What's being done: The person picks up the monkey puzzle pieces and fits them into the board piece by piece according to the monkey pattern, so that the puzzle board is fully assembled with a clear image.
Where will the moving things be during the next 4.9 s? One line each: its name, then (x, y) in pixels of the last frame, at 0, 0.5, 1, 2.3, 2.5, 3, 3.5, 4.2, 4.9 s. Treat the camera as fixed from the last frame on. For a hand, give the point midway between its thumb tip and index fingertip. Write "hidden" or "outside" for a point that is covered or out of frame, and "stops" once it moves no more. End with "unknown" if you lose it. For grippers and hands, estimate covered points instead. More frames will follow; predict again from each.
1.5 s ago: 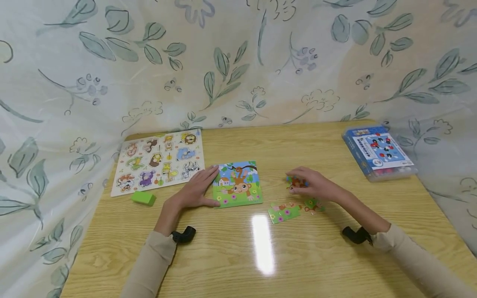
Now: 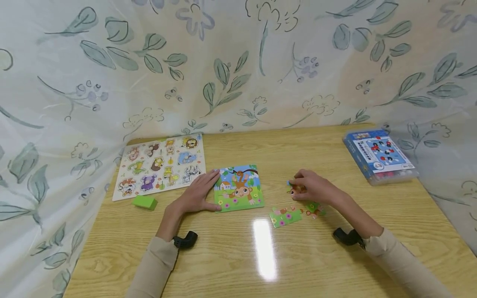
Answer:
monkey face center puzzle piece: (295, 188) (294, 188) (294, 188) (262, 182) (252, 185) (240, 189) stops
right hand: (293, 191) (293, 192) (293, 191) (260, 180) (251, 183) (241, 188) (240, 189) (238, 189) (283, 185)

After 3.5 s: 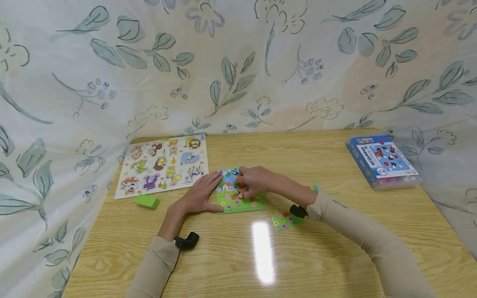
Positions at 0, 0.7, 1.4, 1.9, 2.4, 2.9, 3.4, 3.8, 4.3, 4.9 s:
right hand: (243, 190) (242, 190) (286, 187) (321, 195) stops

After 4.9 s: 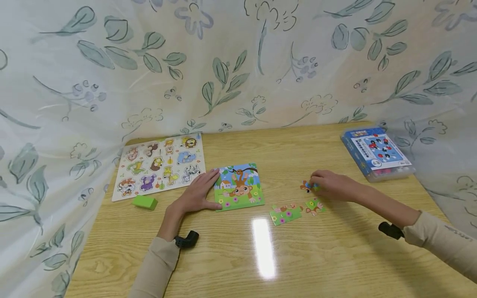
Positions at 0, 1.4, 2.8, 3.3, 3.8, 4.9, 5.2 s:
blue and brown puzzle piece: (309, 186) (309, 186) (253, 184) stops
right hand: (316, 192) (316, 189) (253, 184) (253, 185) (252, 189) (286, 217) (284, 216)

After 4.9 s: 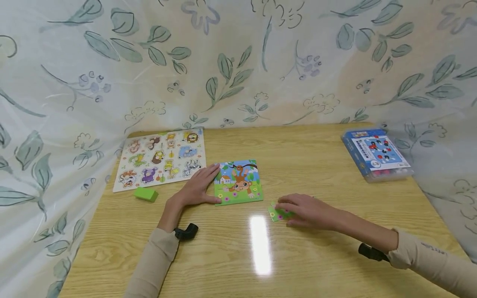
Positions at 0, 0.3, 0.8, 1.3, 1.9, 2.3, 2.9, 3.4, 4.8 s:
green flowered corner puzzle piece: (277, 214) (276, 213) (276, 215) (276, 215) (274, 205) (270, 199) (269, 196) (267, 198) (268, 200)
right hand: (284, 216) (282, 215) (280, 217) (279, 219) (278, 208) (272, 201) (272, 197) (271, 200) (272, 202)

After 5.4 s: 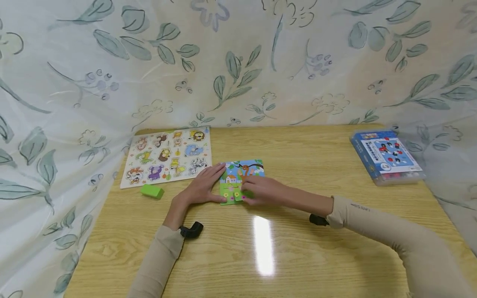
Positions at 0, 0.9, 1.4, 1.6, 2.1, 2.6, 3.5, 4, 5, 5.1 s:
green flowered corner puzzle piece: (235, 195) (226, 191) (229, 196) stops
right hand: (245, 197) (233, 196) (268, 196) (286, 204) (290, 201) (292, 201) (294, 202) (293, 200) (284, 202) (285, 203)

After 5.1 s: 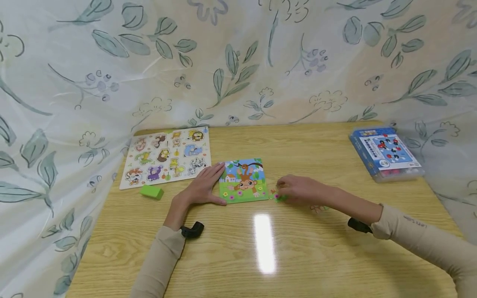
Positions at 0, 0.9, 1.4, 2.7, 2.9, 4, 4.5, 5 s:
green edge puzzle piece with pink flower: (279, 195) (261, 193) (243, 192) stops
right hand: (285, 201) (266, 196) (246, 195) (312, 201) (314, 205) (317, 206) (317, 207) (315, 203)

